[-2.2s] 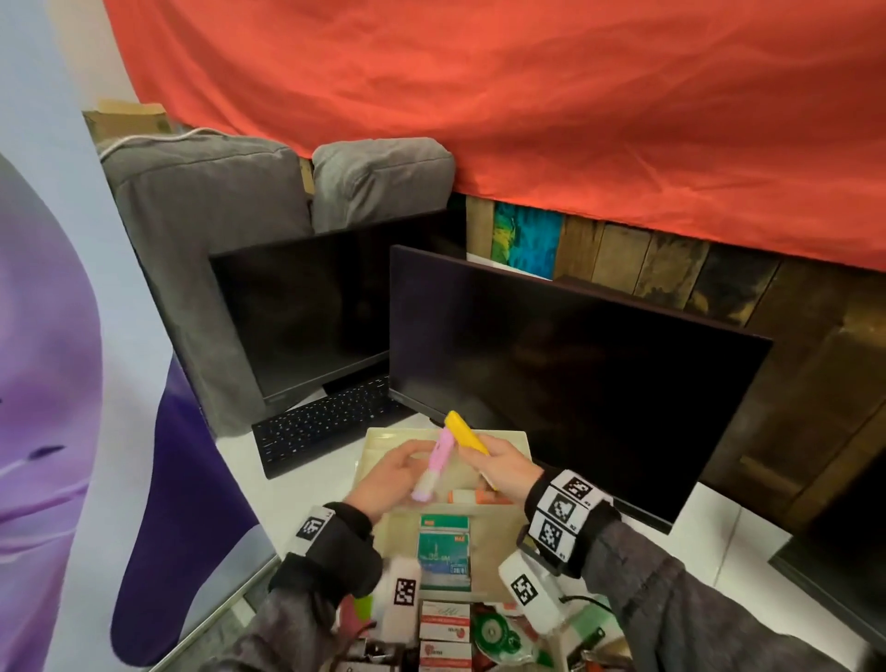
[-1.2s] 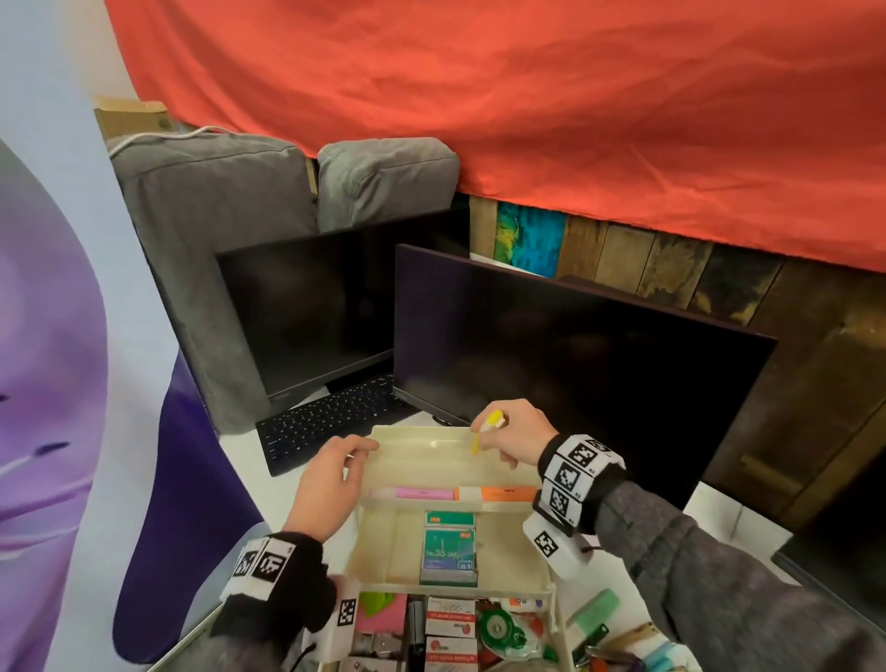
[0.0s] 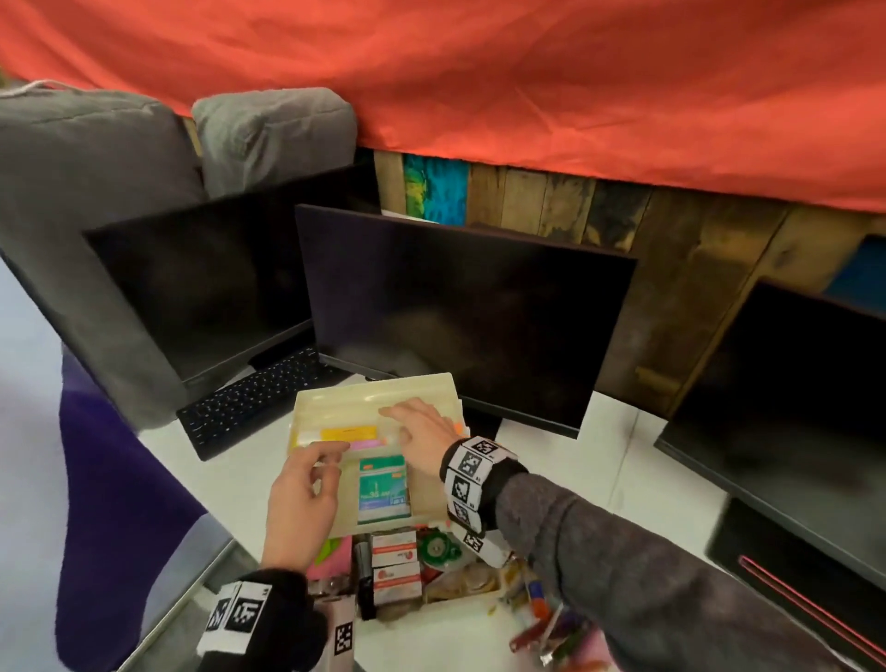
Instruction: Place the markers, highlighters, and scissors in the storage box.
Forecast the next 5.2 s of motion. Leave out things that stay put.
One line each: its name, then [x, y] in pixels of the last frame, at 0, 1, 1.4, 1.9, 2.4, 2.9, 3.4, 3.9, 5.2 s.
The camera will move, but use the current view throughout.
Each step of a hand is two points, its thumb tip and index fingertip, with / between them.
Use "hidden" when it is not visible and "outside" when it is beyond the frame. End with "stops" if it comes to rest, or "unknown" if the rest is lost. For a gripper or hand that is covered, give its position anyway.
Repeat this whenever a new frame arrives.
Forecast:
green highlighter: [522, 521] [522, 521] [522, 521] [514, 527] [544, 518] [748, 628] outside outside [461, 397]
blue highlighter: hidden hidden hidden hidden hidden [562, 648] outside [518, 613] [396, 401]
pink highlighter: hidden hidden hidden hidden hidden hidden [607, 653] [528, 575] [423, 423]
left hand: [335, 459]/[349, 448] [561, 597]/[562, 564] [553, 603]/[554, 560] [543, 644]/[547, 630] outside/[550, 635] outside/[549, 642] outside/[565, 643] [530, 602]/[525, 618] [402, 412]/[393, 413]
right hand: [406, 431]/[379, 410] outside [603, 594]/[587, 566] [545, 522]/[513, 503] [574, 526]/[556, 509] [733, 648]/[736, 627] outside outside [479, 392]/[464, 386]

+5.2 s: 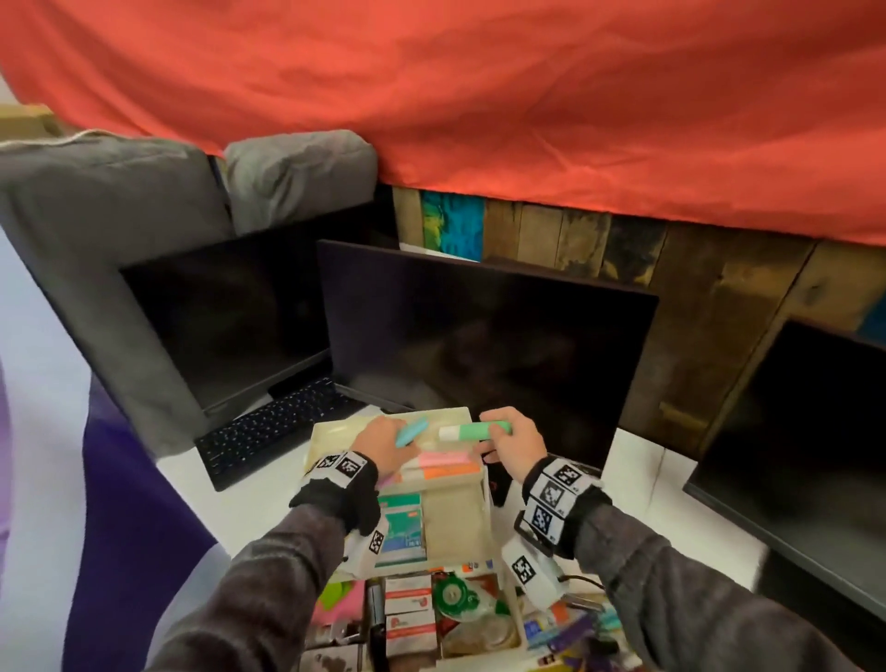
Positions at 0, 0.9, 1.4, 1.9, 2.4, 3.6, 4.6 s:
green highlighter: [475, 431] [444, 441] [426, 444] stops
blue highlighter: [408, 435] [339, 427] [358, 454] stops
pink-handled scissors: outside outside outside outside outside outside [648, 609]
yellow tape roll: outside outside outside outside outside hidden [527, 610]
purple tape roll: outside outside outside outside outside outside [522, 566]
dark green tape roll: outside outside outside outside outside hidden [537, 598]
orange tape roll: [745, 648] [745, 648] [745, 648] [745, 648] [745, 648] [745, 648] [648, 580]
left hand: [415, 446]/[405, 447] [348, 433]/[351, 408] [351, 442]/[369, 443] [353, 439]/[368, 441] [579, 592]/[595, 591] outside [560, 618]/[547, 578]
right hand: [493, 427]/[478, 421] [391, 465]/[381, 457] [420, 467]/[410, 451] [548, 508]/[534, 492] outside outside [662, 636]/[640, 603]

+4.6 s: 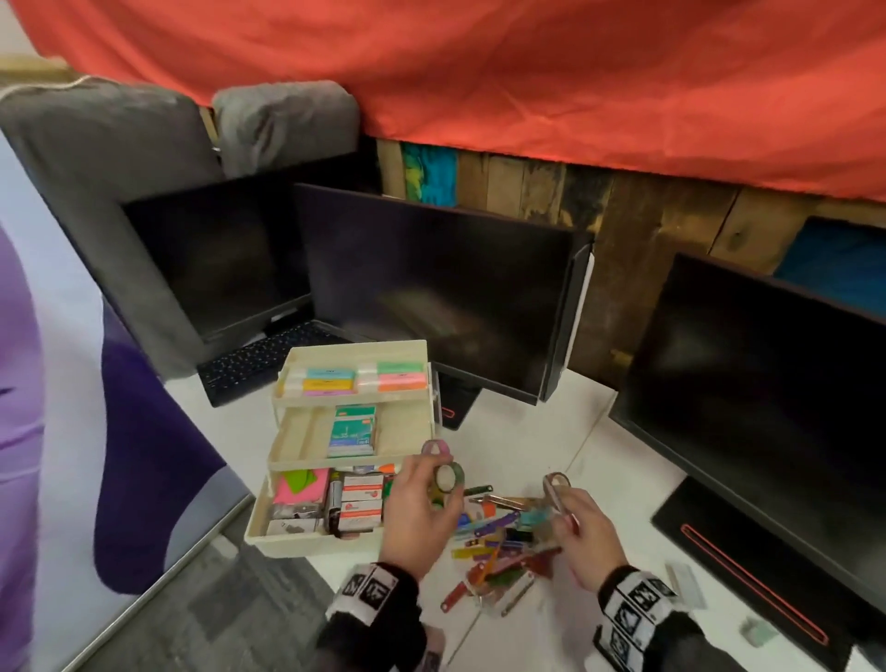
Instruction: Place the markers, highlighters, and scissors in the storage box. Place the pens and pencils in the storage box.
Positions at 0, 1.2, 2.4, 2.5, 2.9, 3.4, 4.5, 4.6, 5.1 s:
pink-handled scissors: [561, 509] hidden [451, 495] [441, 503] [417, 508] [356, 490] [371, 507] stops
yellow tape roll: [435, 482] [386, 413] stops
purple tape roll: [436, 452] [413, 407] stops
dark green tape roll: [447, 477] hidden [415, 423] stops
orange tape roll: [558, 482] [412, 426] hidden hidden [391, 426] stops
pale green tape roll: [757, 632] [757, 632] [757, 632] [757, 632] [757, 632] [757, 632] [757, 632] [763, 643] outside
left hand: [462, 490]/[456, 461] [376, 432]/[387, 426] [397, 434]/[391, 439] [390, 432]/[389, 438] [376, 415]/[389, 415] [295, 463]/[311, 457] [589, 619]/[606, 625] [609, 625]/[626, 630] [674, 610]/[683, 579]
right hand: [553, 517]/[544, 495] [404, 434]/[412, 447] [437, 467]/[428, 488] [430, 477]/[424, 488] [409, 488]/[402, 484] [364, 495]/[353, 482] outside/[787, 648] outside/[755, 610] outside

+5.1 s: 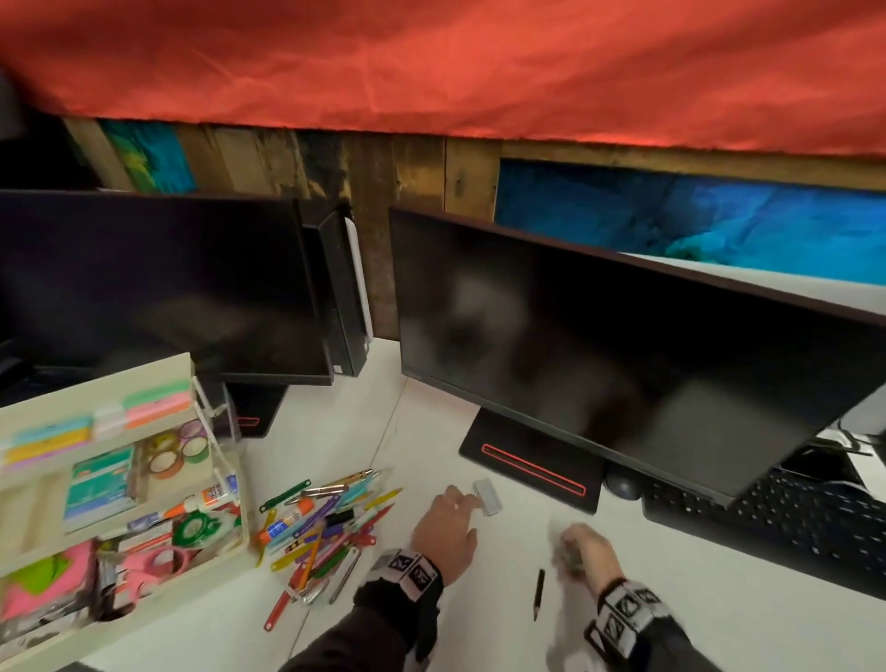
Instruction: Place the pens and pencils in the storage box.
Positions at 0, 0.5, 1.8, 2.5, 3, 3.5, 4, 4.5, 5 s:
pale green tape roll: [570, 554] hidden [284, 530] [288, 517] [280, 509] [233, 485] [188, 462] hidden hidden
small clear plastic case: [487, 496] hidden [168, 442] [174, 455] [171, 467] [169, 478] stops
short black pencil: [539, 593] [531, 580] [279, 513] [282, 502] [272, 494] [190, 516] [0, 512] [25, 526] [14, 531]
left hand: [474, 523]/[480, 493] [480, 510]/[477, 490] [161, 448]/[160, 434] [171, 458]/[176, 440] [172, 461]/[167, 439] [180, 502]/[174, 506] outside outside outside
right hand: [570, 542]/[565, 553] [513, 578]/[534, 583] [255, 511]/[248, 521] [258, 501]/[252, 514] [255, 490]/[256, 503] [165, 525]/[164, 530] [184, 459]/[163, 462] [178, 469]/[171, 460] [182, 464]/[165, 452]

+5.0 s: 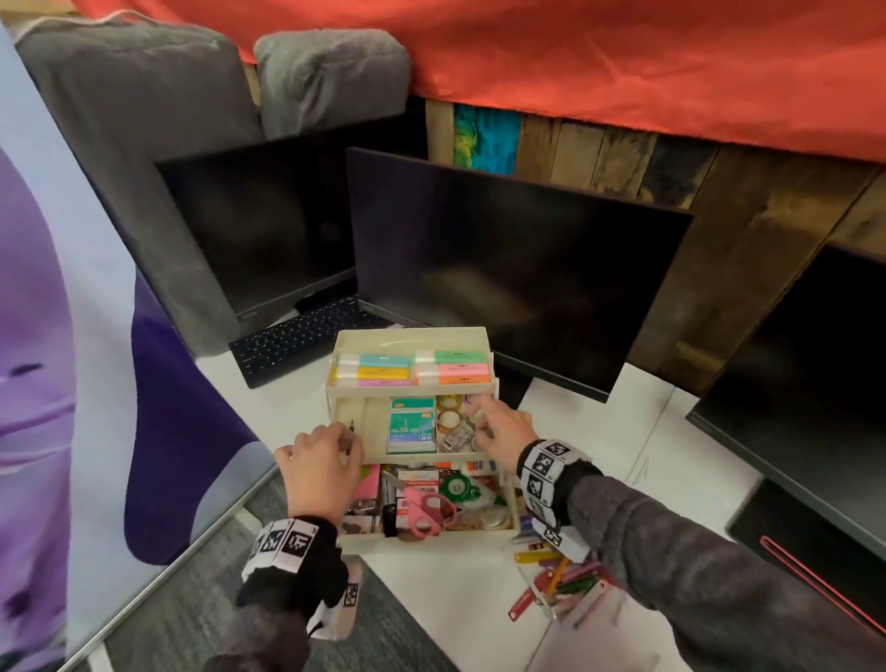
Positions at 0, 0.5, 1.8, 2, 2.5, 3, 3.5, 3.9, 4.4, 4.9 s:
tan wooden pen: [593, 497] [593, 497] [593, 497] [608, 497] [735, 554] [692, 593] [639, 497] [594, 471] [536, 453] [568, 460]
orange and blue glue stick: hidden hidden [546, 515] [546, 515] [544, 501] [542, 485] [424, 528] [413, 534] stops
left hand: [355, 440]/[351, 450] [379, 464]/[376, 473] [577, 535]/[569, 534] [589, 543]/[580, 543] [546, 500]/[542, 498] [532, 494]/[543, 471] [410, 526]/[418, 521] [433, 525]/[428, 528] [431, 493]/[434, 501] [548, 538]/[552, 542]
right hand: [482, 432]/[469, 415] [479, 434]/[466, 428] [604, 507]/[591, 498] [622, 511]/[612, 504] [700, 566]/[699, 590] [653, 597]/[648, 598] [629, 510]/[618, 516] [592, 490]/[583, 494] [536, 490]/[528, 477] [563, 500]/[565, 495]

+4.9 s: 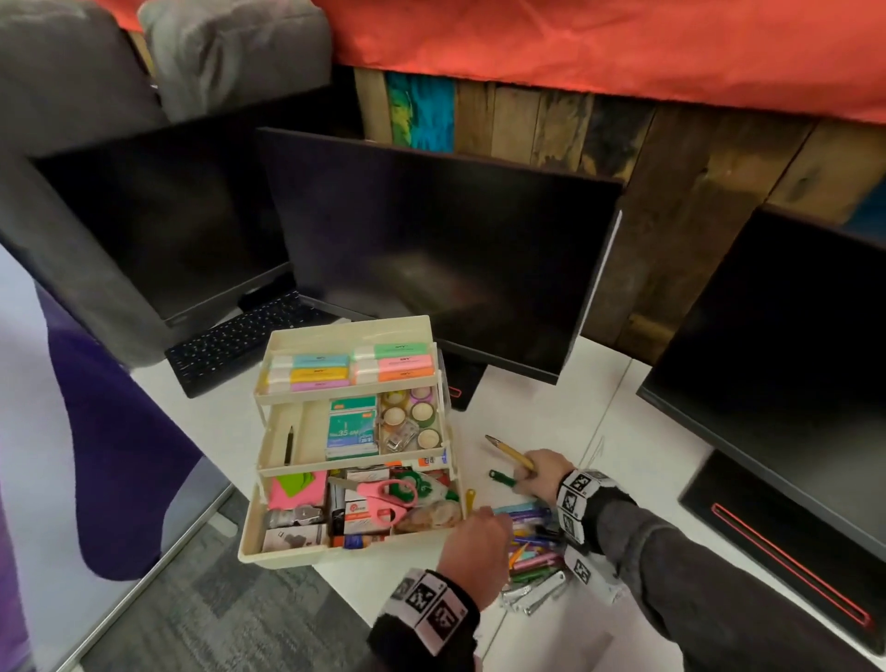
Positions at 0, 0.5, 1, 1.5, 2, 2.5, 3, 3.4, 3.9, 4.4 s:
tan wooden pen: [512, 453] [647, 471] [617, 536] [565, 498] [581, 517] [646, 513] [715, 508] [710, 521] [575, 527] [572, 537]
slim light blue pen: [519, 509] [553, 493] [527, 474] [481, 522] [492, 525] [554, 472] [558, 466] [560, 450] [459, 443] [446, 434]
orange pencil: [511, 562] [511, 562] [511, 562] [511, 562] [549, 527] [591, 529] [648, 553] [689, 602] [577, 546] [576, 547]
turquoise pen: hidden [564, 516] [564, 516] [564, 516] [564, 516] [564, 516] [564, 516] [566, 478] [458, 437] [436, 429]
teal and white pen: hidden hidden hidden hidden hidden hidden hidden hidden [605, 543] [556, 556]
green paper fastener: [504, 479] [523, 469] stops
left hand: [498, 533]/[503, 536] [510, 515]/[512, 486] [500, 513]/[503, 495] [473, 577]/[462, 572] [492, 564]/[479, 552] [523, 500]/[529, 488] [526, 498]/[532, 471] [524, 487]/[525, 470] [445, 472]/[440, 476] [417, 472]/[417, 457]
right hand: [517, 489]/[519, 484] [633, 488]/[625, 498] [606, 568]/[597, 554] [576, 535]/[571, 512] [588, 544]/[592, 533] [637, 543]/[633, 540] [683, 516]/[675, 527] [692, 525]/[678, 542] [574, 565]/[572, 549] [567, 590]/[578, 561]

